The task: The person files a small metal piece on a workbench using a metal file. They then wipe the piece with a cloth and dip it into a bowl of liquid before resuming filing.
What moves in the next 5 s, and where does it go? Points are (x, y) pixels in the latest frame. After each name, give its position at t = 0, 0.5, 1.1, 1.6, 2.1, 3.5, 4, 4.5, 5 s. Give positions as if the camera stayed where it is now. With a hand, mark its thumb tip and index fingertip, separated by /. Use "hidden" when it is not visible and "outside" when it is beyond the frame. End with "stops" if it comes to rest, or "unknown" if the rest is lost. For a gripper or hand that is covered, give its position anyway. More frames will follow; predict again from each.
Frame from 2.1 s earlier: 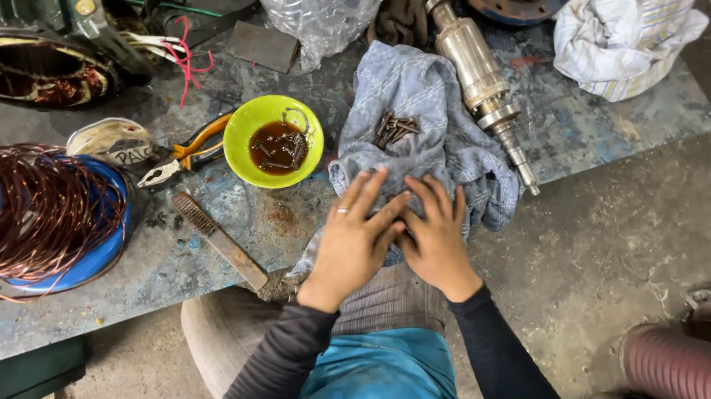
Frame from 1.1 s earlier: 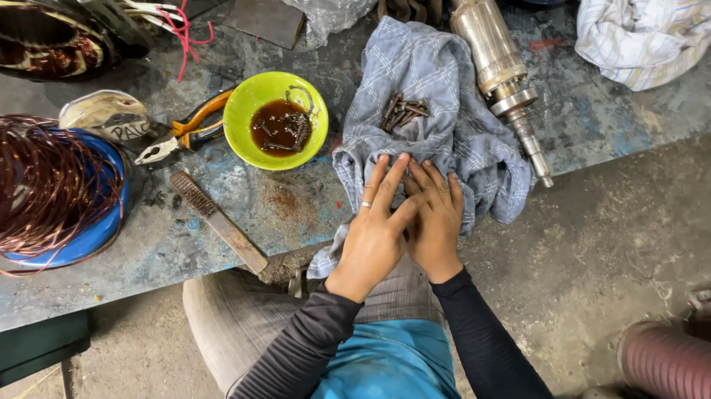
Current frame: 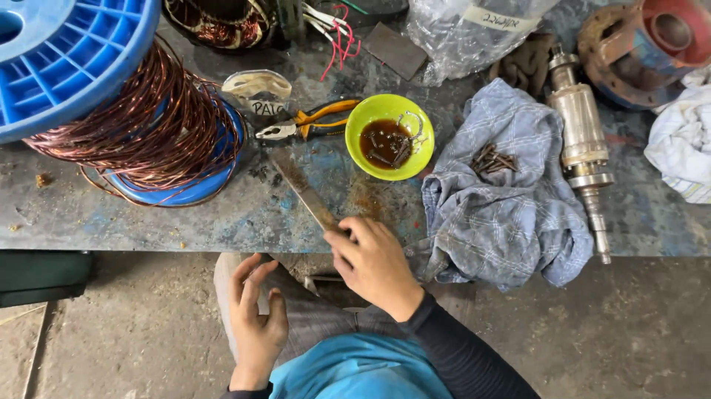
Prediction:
wooden-handled wire brush: (310, 197) (318, 218) (472, 179) (463, 182) (463, 183) (456, 183) (456, 183) (456, 183) (402, 228)
small metal retaining ring: (411, 124) (411, 124) hidden hidden hidden hidden hidden (364, 176) (348, 196)
left hand: (271, 291)/(276, 265) (296, 243)/(310, 230) (412, 126)/(418, 118) (375, 133)/(369, 128) (395, 120)/(390, 116) (359, 156)/(362, 153) (363, 160)/(365, 156) (345, 182)/(349, 185) (329, 212)/(328, 194)
right hand: (336, 253)/(329, 234) (345, 254)/(342, 223) (481, 207)/(490, 191) (476, 209)/(482, 196) (472, 209)/(478, 199) (466, 208)/(475, 203) (466, 209)/(472, 204) (466, 209)/(471, 203) (415, 256)/(415, 226)

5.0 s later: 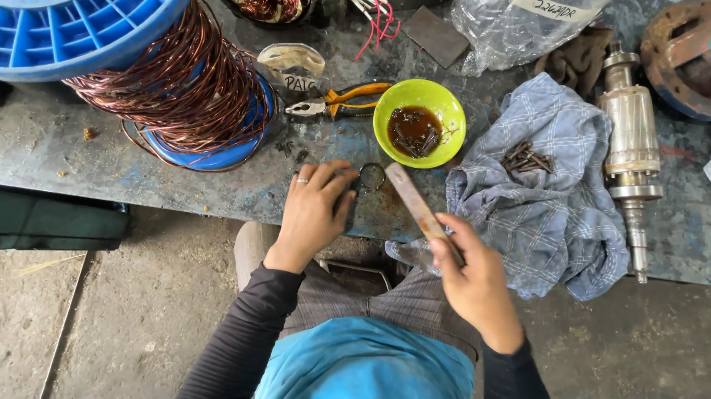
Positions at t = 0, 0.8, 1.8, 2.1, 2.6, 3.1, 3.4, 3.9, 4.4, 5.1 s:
wooden-handled wire brush: (423, 216) (390, 211) (393, 216) (385, 173) (380, 173) (376, 171) (393, 210) (397, 210) (390, 203) (390, 192)
left hand: (351, 192)/(353, 174) (359, 195)/(363, 184) (359, 197)/(365, 186) (362, 195)/(366, 184) (362, 196)/(366, 183) (364, 198)/(365, 180) (364, 195)/(365, 182) (362, 195)/(367, 184) (364, 196)/(367, 184) (369, 205)/(374, 194)
right hand: (434, 246)/(437, 217) (392, 244)/(393, 220) (396, 250)/(399, 226) (387, 204)/(391, 181) (379, 205)/(384, 180) (375, 206)/(382, 177) (397, 245)/(401, 215) (399, 245)/(401, 219) (393, 237)/(394, 210) (394, 222)/(394, 197)

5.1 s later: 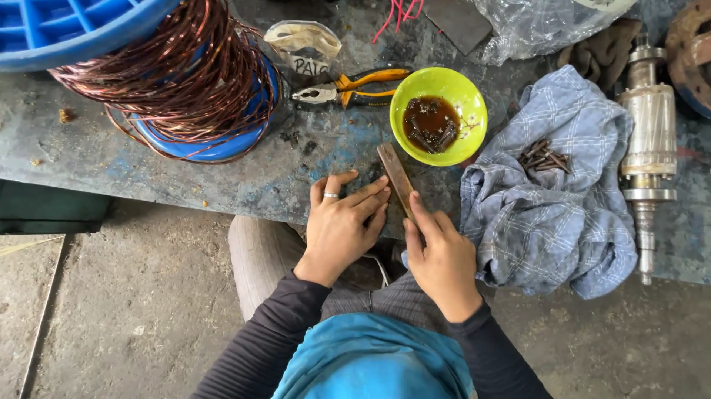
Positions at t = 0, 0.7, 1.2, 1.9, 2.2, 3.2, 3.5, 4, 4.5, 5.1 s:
wooden-handled wire brush: (404, 191) (418, 227) (420, 233) (409, 191) (418, 232) (417, 227) (399, 182) (399, 183) (405, 182) (408, 204)
right hand: (408, 223)/(409, 197) (421, 266)/(426, 234) (422, 272)/(424, 243) (409, 222)/(413, 198) (417, 268)/(424, 237) (416, 264)/(420, 237) (401, 213)/(404, 189) (401, 215)/(402, 189) (407, 213)/(408, 187) (409, 240)/(413, 213)

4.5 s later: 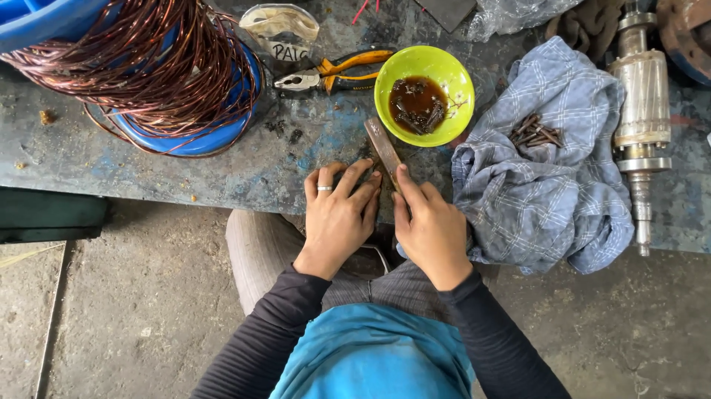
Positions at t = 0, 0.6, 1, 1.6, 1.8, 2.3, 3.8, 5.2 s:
wooden-handled wire brush: (393, 165) (398, 188) (394, 183) (404, 189) (416, 229) (451, 224) (416, 205) (395, 171)
left hand: (376, 188)/(377, 180) (376, 190)/(377, 180) (376, 190)/(376, 178) (378, 190)/(376, 178) (379, 190)/(376, 179) (385, 163)/(394, 149) (385, 207)/(387, 190) (383, 211)/(388, 191)
right hand: (397, 196)/(397, 170) (401, 224)/(403, 196) (392, 220)/(399, 188) (408, 225)/(412, 194) (422, 267)/(426, 233) (452, 263)/(463, 232) (421, 242)/(425, 212) (406, 202)/(400, 177)

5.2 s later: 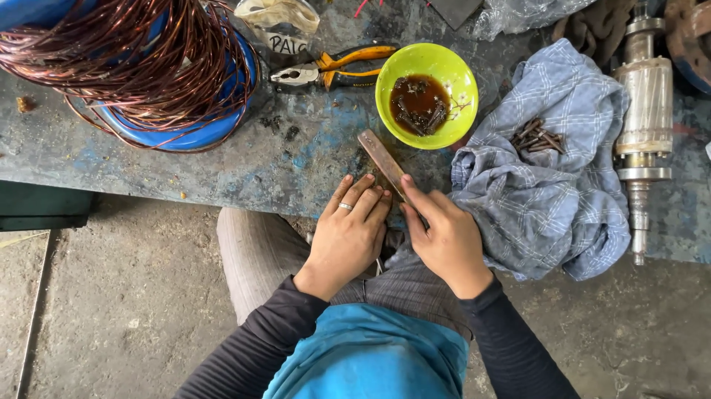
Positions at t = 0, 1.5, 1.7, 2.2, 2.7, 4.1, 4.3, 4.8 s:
wooden-handled wire brush: (396, 174) (393, 176) (421, 224) (419, 219) (416, 218) (402, 193) (417, 224) (418, 227)
right hand: (406, 206)/(401, 180) (399, 205)/(395, 181) (428, 257)/(424, 231) (427, 255)/(424, 229) (423, 253)/(418, 226) (411, 229)/(406, 202) (423, 259)/(419, 233) (422, 263)/(419, 238)

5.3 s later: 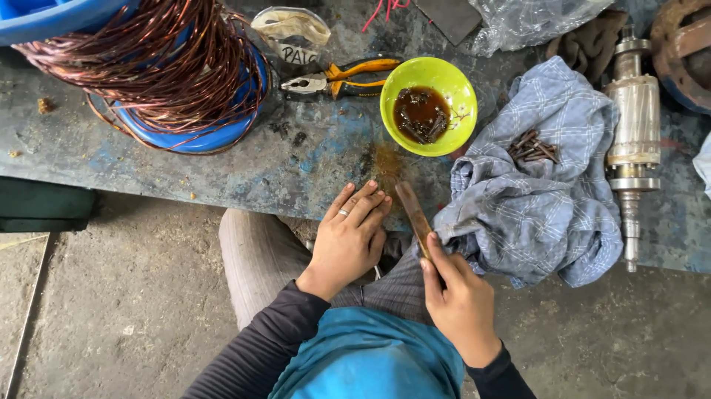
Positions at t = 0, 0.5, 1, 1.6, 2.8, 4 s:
wooden-handled wire brush: (421, 229) (415, 217) (419, 223) (413, 211) (392, 180) (461, 235)
left hand: (378, 223)/(391, 202) (380, 224)/(394, 211) (381, 224)/(392, 214) (379, 221)/(392, 205) (377, 220)/(390, 201) (385, 188)/(381, 189)
right hand: (425, 264)/(426, 238) (424, 251)/(418, 226) (427, 261)/(427, 229) (423, 242)/(417, 218) (405, 212)/(400, 179) (462, 277)/(474, 247)

